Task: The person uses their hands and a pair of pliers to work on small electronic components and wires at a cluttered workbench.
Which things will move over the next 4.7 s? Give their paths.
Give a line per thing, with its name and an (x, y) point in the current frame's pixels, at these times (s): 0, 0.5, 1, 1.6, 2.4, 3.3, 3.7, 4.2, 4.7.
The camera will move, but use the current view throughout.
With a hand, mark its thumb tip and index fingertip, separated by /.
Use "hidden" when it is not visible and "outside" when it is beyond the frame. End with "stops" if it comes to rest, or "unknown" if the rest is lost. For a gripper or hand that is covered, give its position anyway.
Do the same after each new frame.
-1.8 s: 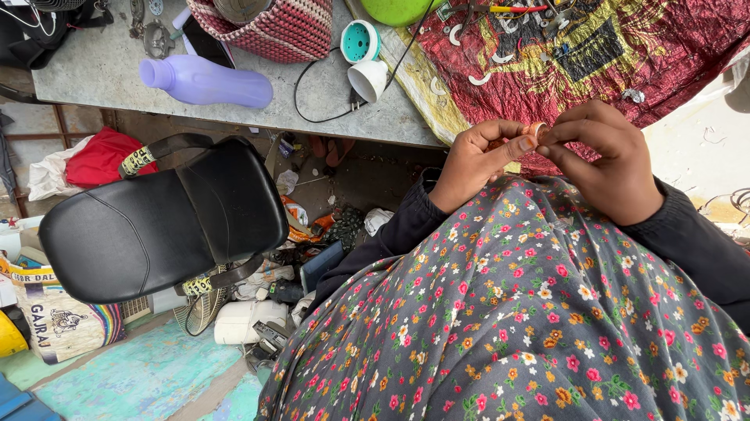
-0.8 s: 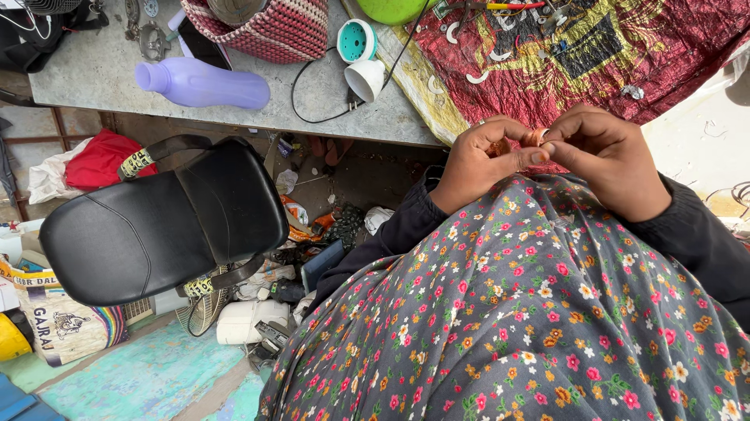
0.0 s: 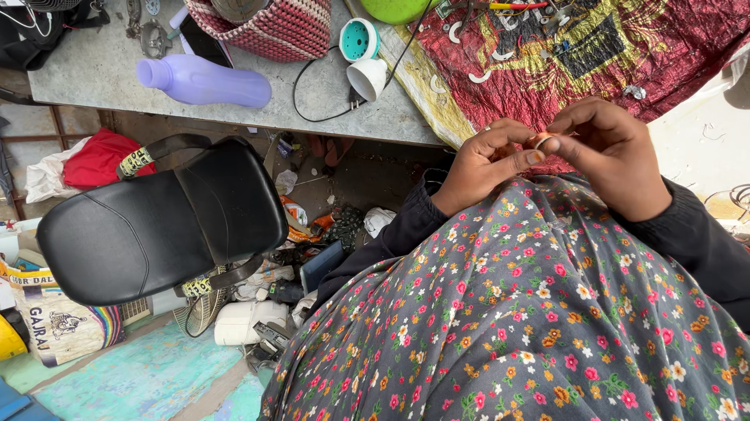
small copper wire coil: (539, 141) (544, 137) (541, 148) (499, 128) (453, 120) (417, 108) (417, 94) (408, 100) (404, 113)
left hand: (534, 161)/(539, 145) (525, 147)/(535, 142) (530, 155)/(541, 146) (491, 124)/(503, 125) (441, 134)/(452, 113) (402, 121)/(406, 109) (405, 91)/(420, 85) (407, 114)/(415, 108) (389, 111)/(409, 106)
right hand: (559, 141)/(563, 126) (566, 129)/(563, 124) (547, 170)/(556, 156) (545, 172)/(554, 168) (467, 122)/(472, 111) (428, 113)/(435, 110) (420, 116)/(417, 107) (417, 108)/(411, 97) (417, 121)/(414, 118)

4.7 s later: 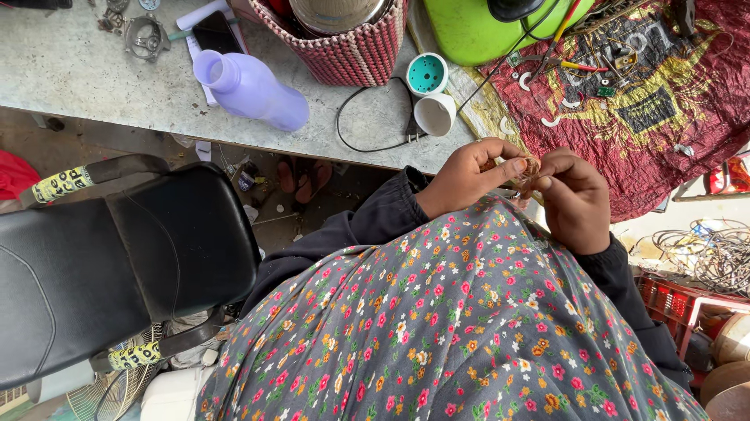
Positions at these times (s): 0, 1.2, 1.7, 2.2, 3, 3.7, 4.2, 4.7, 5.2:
small copper wire coil: (529, 168) (511, 174) (509, 173) (519, 175) (530, 161) (436, 114) (503, 167) (496, 170) (495, 139)
left hand: (520, 165)/(529, 162) (500, 173)/(507, 169) (501, 178)/(498, 166) (503, 188)/(510, 179) (510, 200)/(524, 166) (471, 134)/(457, 132) (492, 179)/(503, 175) (486, 184)/(491, 174) (489, 130)/(504, 140)
right hand: (542, 179)/(538, 175) (527, 177)/(520, 174) (516, 187)/(520, 175) (515, 190)/(525, 185) (528, 172)/(520, 166) (655, 174)/(647, 176) (515, 173)/(518, 144) (512, 169)/(509, 169) (506, 160)/(505, 161)

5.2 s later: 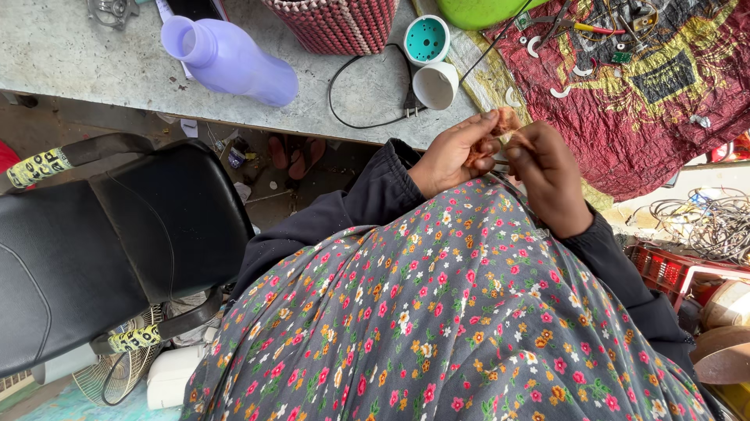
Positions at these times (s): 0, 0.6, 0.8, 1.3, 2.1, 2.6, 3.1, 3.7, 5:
small copper wire coil: (505, 120) (519, 101) (511, 89) (523, 67) (518, 75) (587, 101) (667, 130) (738, 104) (726, 147)
pliers with yellow and red handles: (574, 21) (574, 21) (574, 21) outside outside (635, 99) (672, 141) outside outside
left hand: (497, 110)/(514, 121) (514, 89)/(524, 98) (504, 87)/(517, 90) (501, 60)/(520, 70) (509, 73)/(525, 74) (597, 127)/(597, 123) (645, 140)/(661, 133) (725, 121)/(743, 94) (727, 158)/(728, 132)
right hand: (519, 144)/(517, 145) (515, 124)/(516, 111) (517, 139)/(507, 111) (645, 5)/outside outside/(692, 2) (643, 119)/(659, 114) (649, 139)/(610, 122) outside/(693, 111) (739, 205)/(680, 174)

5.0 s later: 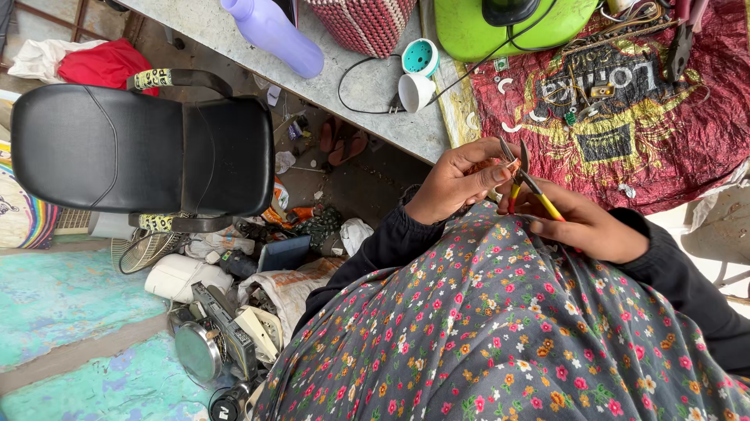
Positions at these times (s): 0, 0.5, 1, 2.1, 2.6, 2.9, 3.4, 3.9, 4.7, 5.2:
small copper wire coil: (511, 166) (508, 160) (511, 156) (512, 151) (507, 154) (507, 183) (496, 172) (481, 163) (468, 144) (514, 169)
pliers with yellow and red handles: (525, 184) (523, 180) (523, 173) (528, 185) (521, 191) (510, 193) (507, 189) (494, 185) (585, 118) (600, 114)
left hand: (504, 172)/(520, 156) (499, 163)/(509, 157) (504, 163)/(510, 152) (498, 159)/(517, 146) (497, 162)/(511, 151) (498, 182)/(507, 176) (488, 174)/(494, 166) (476, 167)/(484, 159) (458, 146)/(467, 141) (501, 180)/(506, 170)
right hand: (536, 229)/(508, 193) (528, 214)/(510, 200) (531, 203)/(522, 194) (534, 204)/(518, 212) (526, 206)/(510, 215) (525, 203)/(504, 200) (533, 210)/(532, 220) (511, 208)/(503, 215) (605, 146)/(605, 147) (552, 167)/(548, 142)

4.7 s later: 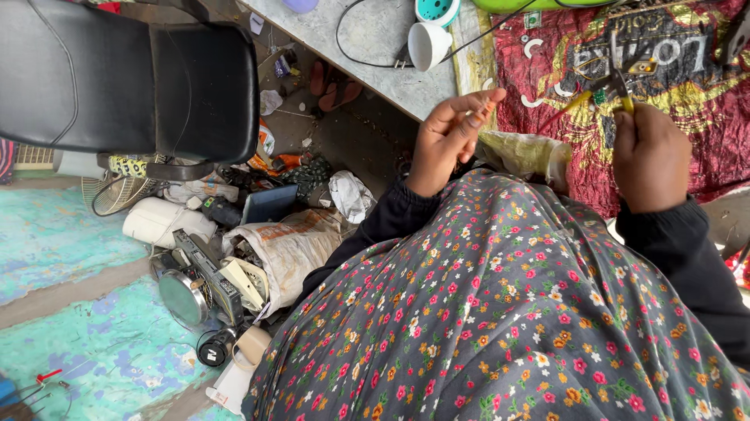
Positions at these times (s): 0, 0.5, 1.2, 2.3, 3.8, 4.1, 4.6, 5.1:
small copper wire coil: (484, 111) (532, 145) (543, 145) (549, 165) (526, 183) (526, 178) (516, 145) (519, 150)
pliers with yellow and red handles: (612, 92) (633, 118) stops
left hand: (472, 113)/(483, 108) (515, 156)/(523, 146) (528, 160)/(535, 148) (536, 176)/(536, 164) (517, 180)/(525, 180) (518, 181)/(517, 177) (500, 115)/(519, 120) (503, 151)/(516, 150)
right hand: (626, 125)/(625, 126) (577, 147)/(576, 118) (561, 154)/(562, 132) (552, 180)/(555, 167) (542, 192)/(541, 187) (533, 187)/(537, 178) (533, 180)/(530, 179) (524, 164)/(536, 131)

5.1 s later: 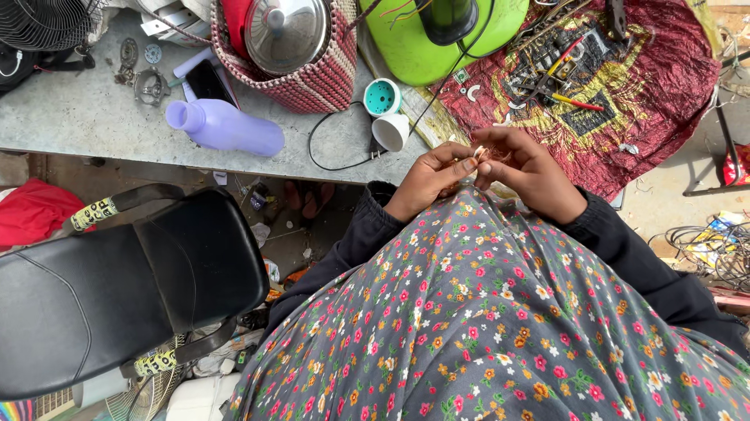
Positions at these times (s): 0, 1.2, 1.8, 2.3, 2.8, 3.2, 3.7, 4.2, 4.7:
small copper wire coil: (479, 156) (438, 126) (474, 184) (459, 162) (401, 129) (382, 131) (397, 134) (410, 137) hidden
left hand: (467, 163)/(478, 157) (423, 127)/(439, 127) (494, 157)/(508, 162) (458, 131)/(474, 131) (386, 119)/(399, 122) (364, 120)/(372, 113) (393, 118)/(410, 116) (397, 131)/(412, 128) (485, 159)/(493, 153)
right hand: (490, 164)/(484, 134) (496, 170)/(503, 168) (535, 113)/(536, 127) (505, 119)/(511, 128) (450, 123)/(450, 121) (420, 148)/(424, 140) (387, 168)/(374, 157) (418, 198)/(400, 181) (496, 153)/(486, 149)

